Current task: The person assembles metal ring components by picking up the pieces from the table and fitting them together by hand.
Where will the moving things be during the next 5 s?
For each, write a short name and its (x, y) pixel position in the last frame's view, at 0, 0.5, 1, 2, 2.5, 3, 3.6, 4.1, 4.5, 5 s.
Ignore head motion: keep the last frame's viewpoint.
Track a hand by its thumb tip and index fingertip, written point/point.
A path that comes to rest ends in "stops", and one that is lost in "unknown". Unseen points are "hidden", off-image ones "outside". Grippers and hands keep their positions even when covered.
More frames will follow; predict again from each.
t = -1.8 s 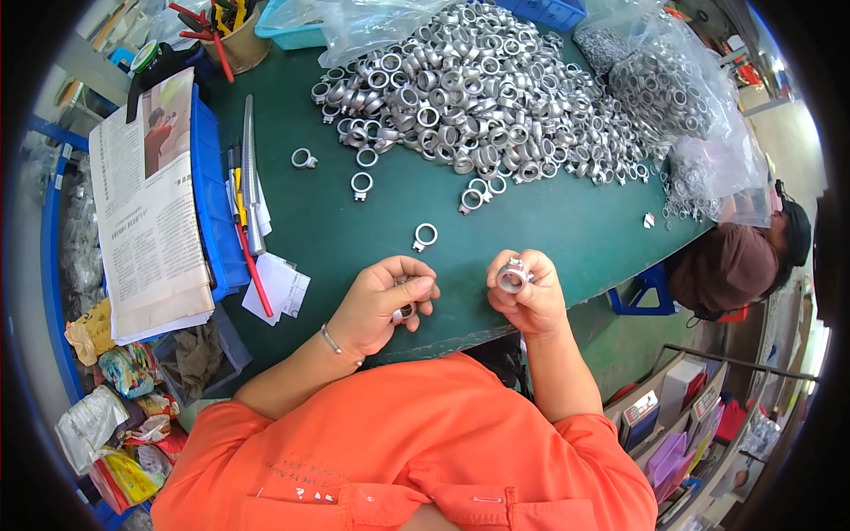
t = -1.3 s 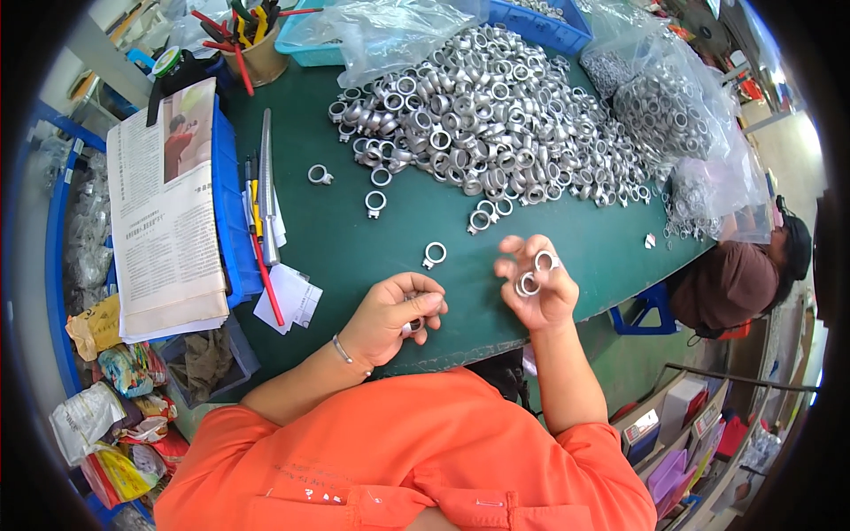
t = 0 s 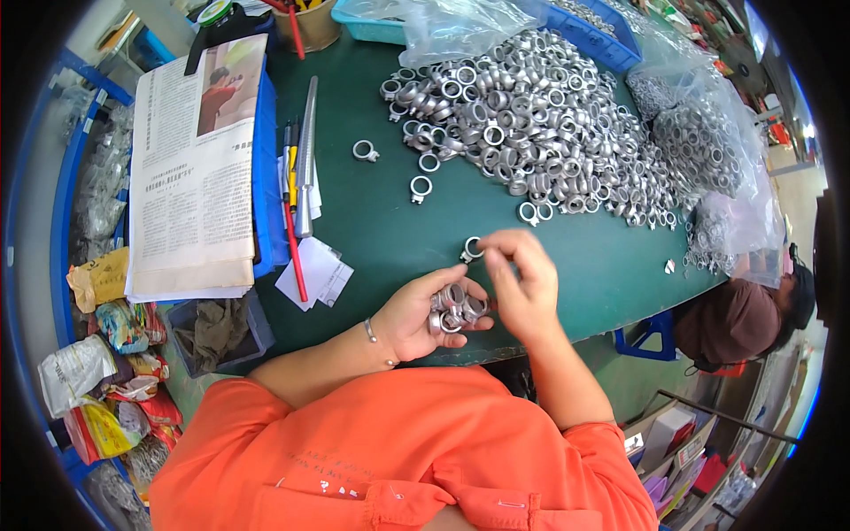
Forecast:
handful of metal rings: (454, 308) (445, 301) (447, 300) (446, 299) (449, 301) (446, 296) (445, 297) (444, 296) (443, 297) (474, 281)
silver metal ring: (473, 248) (499, 259) (515, 253) (504, 251) hidden hidden hidden hidden hidden hidden
silver metal ring: (420, 187) (420, 187) (420, 187) (493, 216) hidden hidden hidden hidden hidden hidden
silver metal ring: hidden hidden hidden hidden hidden (486, 243) (535, 275) hidden hidden hidden
silver metal ring: (529, 212) (529, 212) (529, 212) (529, 212) (529, 212) (529, 212) (529, 212) (512, 233) (529, 257) hidden
left hand: (454, 265)/(476, 295) (444, 265)/(460, 287) (443, 263)/(460, 287) (444, 261)/(459, 283) (448, 265)/(460, 286) (441, 260)/(457, 280) (442, 260)/(454, 282) (441, 262)/(454, 284) (440, 261)/(454, 284) (477, 267)/(481, 271)
right hand: (485, 260)/(483, 246) (500, 264)/(506, 248) (520, 265)/(509, 247) (507, 198)/(486, 212) (447, 161)/(466, 158) (489, 259)/(495, 252) (547, 271)/(526, 245) (511, 248)/(521, 242) (542, 267)/(534, 235) (512, 250)/(485, 247)

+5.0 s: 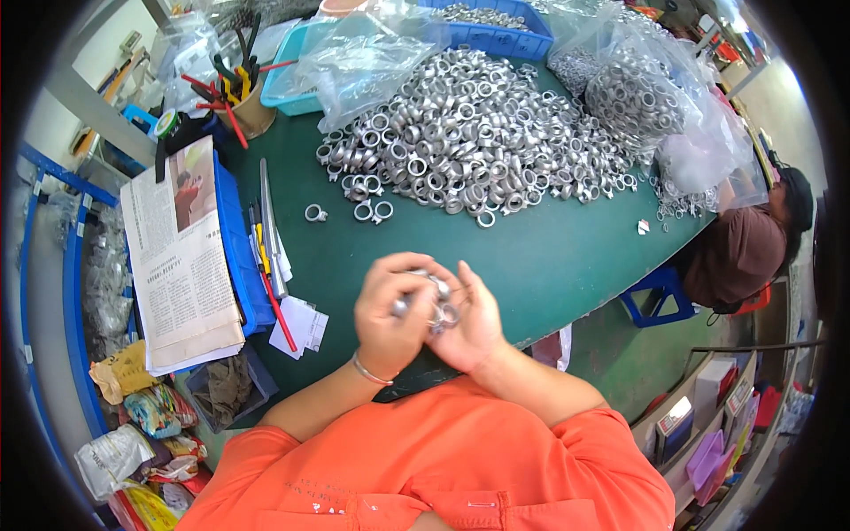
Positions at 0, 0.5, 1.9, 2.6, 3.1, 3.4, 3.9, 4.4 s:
handful of metal rings: (428, 300) (586, 317) hidden hidden hidden hidden hidden hidden
pile of metal rings: (467, 135) (467, 135) (469, 137) (463, 169) (459, 175) stops
silver metal ring: hidden hidden hidden hidden (538, 225) (546, 249) (552, 297) (542, 324)
silver metal ring: hidden hidden hidden (487, 329) (510, 321) stops
left hand: (424, 287)/(427, 290) (485, 293)/(487, 295) (444, 153)/(431, 137) (465, 319)/(450, 248) (465, 309)/(445, 264) (457, 307)/(458, 288) (513, 342)/(516, 347) (509, 337)/(520, 348)
right hand: (461, 264)/(433, 268) (609, 294)/(596, 286) (439, 205)/(443, 140) (517, 283)/(507, 264) (528, 227)/(536, 216) (551, 245)/(542, 235) (553, 298)/(542, 290) (547, 321)/(549, 317)

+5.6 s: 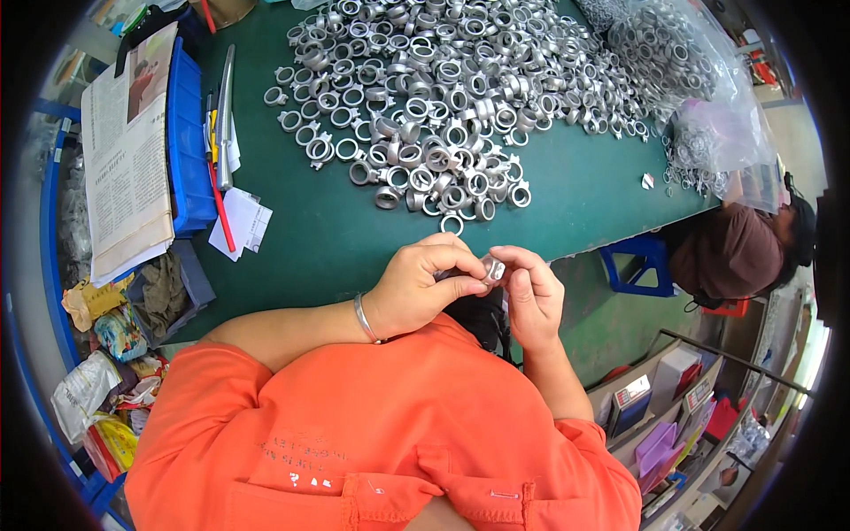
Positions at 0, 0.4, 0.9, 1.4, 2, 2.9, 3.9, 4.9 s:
silver metal ring: (493, 271) (453, 295) (451, 287) (451, 288) hidden hidden hidden hidden
silver metal ring: (519, 195) (519, 195) (511, 233) (532, 238) hidden hidden hidden hidden
silver metal ring: hidden hidden hidden hidden (532, 203) (519, 246) hidden hidden
left hand: (477, 283)/(481, 275) (475, 270)/(475, 277) (471, 262)/(471, 269) (467, 257)/(475, 268) unknown
right hand: (501, 282)/(495, 254) (488, 223)/(499, 211) (524, 240)/(516, 227) (535, 234)/(530, 222) (524, 217)/(536, 211) (528, 247)/(521, 243) (545, 237)/(538, 211) (536, 236)/(540, 224)

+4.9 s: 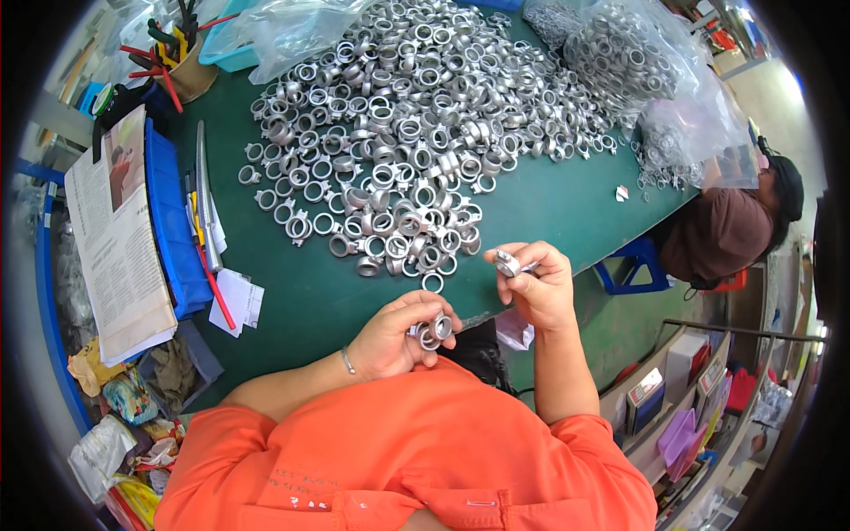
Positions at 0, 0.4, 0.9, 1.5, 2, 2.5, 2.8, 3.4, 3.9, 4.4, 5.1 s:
handful of metal rings: (432, 332) (433, 333) (433, 332) (431, 332) (433, 331) (433, 331) (429, 321) (411, 306) (425, 324) (537, 330) hidden
silver metal ring: hidden hidden (488, 250) (515, 274) hidden hidden hidden hidden hidden hidden hidden
silver metal ring: hidden hidden hidden (483, 251) (483, 251) (507, 276) (506, 294) (451, 299) hidden hidden hidden
left hand: (433, 301)/(446, 309) (434, 302)/(445, 308) (435, 301)/(445, 307) (433, 302)/(443, 310) (434, 302)/(446, 309) (434, 300)/(444, 309) (421, 289)/(436, 294) (445, 309)/(439, 292) (434, 309)/(419, 303) (416, 293)/(417, 290) (438, 313)/(438, 319)
right hand: (513, 279)/(516, 267) (532, 265)/(518, 236) (484, 270)/(494, 261) (516, 269)/(496, 267) (485, 264)/(494, 243) (512, 289)/(502, 257) (529, 290)/(485, 282) (464, 299)/(453, 285) (457, 305)/(418, 298) (550, 307)/(534, 310) (467, 286)/(476, 260)

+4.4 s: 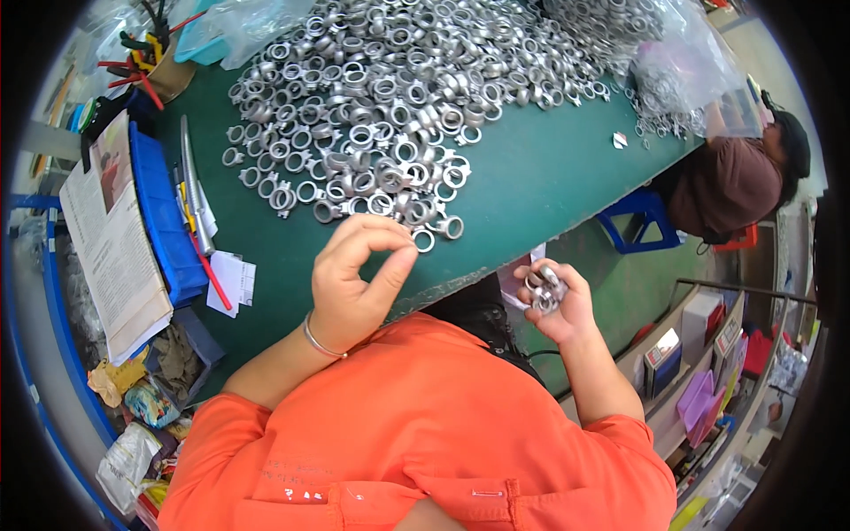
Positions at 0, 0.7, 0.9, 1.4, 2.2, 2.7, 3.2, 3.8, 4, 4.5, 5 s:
silver metal ring: (453, 227) (453, 227) (464, 235) (475, 247) (409, 296) stops
silver metal ring: hidden hidden hidden hidden hidden (461, 230) (484, 216) (490, 235) (492, 236) (508, 255) hidden
silver metal ring: hidden hidden hidden hidden hidden hidden hidden (466, 229) (474, 230) (491, 231) hidden
left hand: (405, 252)/(405, 248) (432, 273)/(433, 280) (425, 272)/(426, 279) (427, 271)/(429, 279) (416, 258)/(443, 266) (425, 274)/(433, 279) stops
right hand: (556, 264)/(539, 268) (464, 244)/(470, 216) (459, 252)/(465, 220) (492, 245)/(472, 232) (442, 269)/(425, 263) (456, 247)/(463, 230) (479, 221)/(472, 190) (466, 252)/(476, 235) (482, 247)/(486, 232) (505, 239)/(489, 196) (465, 240)/(463, 216)

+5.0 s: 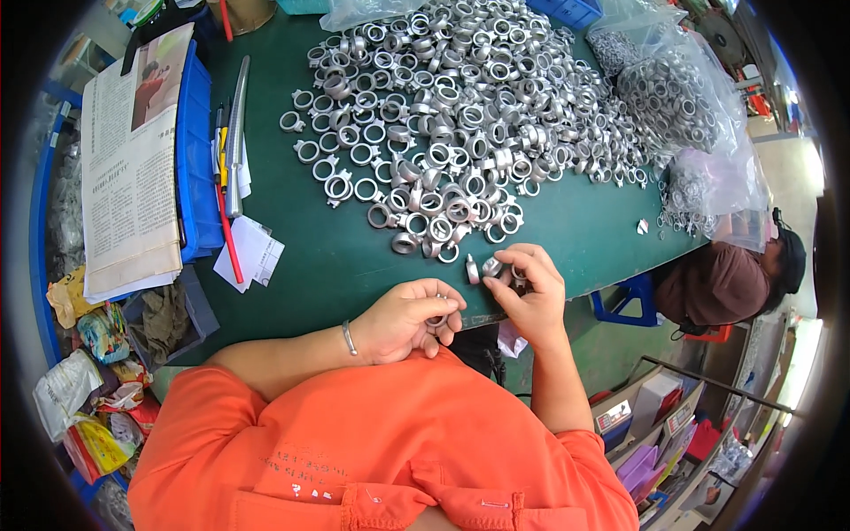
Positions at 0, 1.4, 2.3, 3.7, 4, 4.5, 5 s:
silver metal ring: (471, 271) (497, 285) hidden hidden hidden hidden hidden
silver metal ring: hidden hidden (515, 263) (533, 261) hidden hidden hidden
silver metal ring: hidden hidden hidden hidden (500, 222) (520, 250) hidden
left hand: (454, 300)/(459, 306) (450, 293)/(444, 307) (446, 293)/(447, 309) (447, 294)/(449, 309) (447, 292)/(450, 307) (443, 282)/(466, 300) (438, 279)/(463, 298)
right hand: (493, 278)/(501, 257) (497, 283)/(494, 272) (513, 280)/(520, 273) (529, 232)/(525, 238) (503, 221)/(503, 217) (520, 248)/(504, 238) (484, 229)/(497, 220)

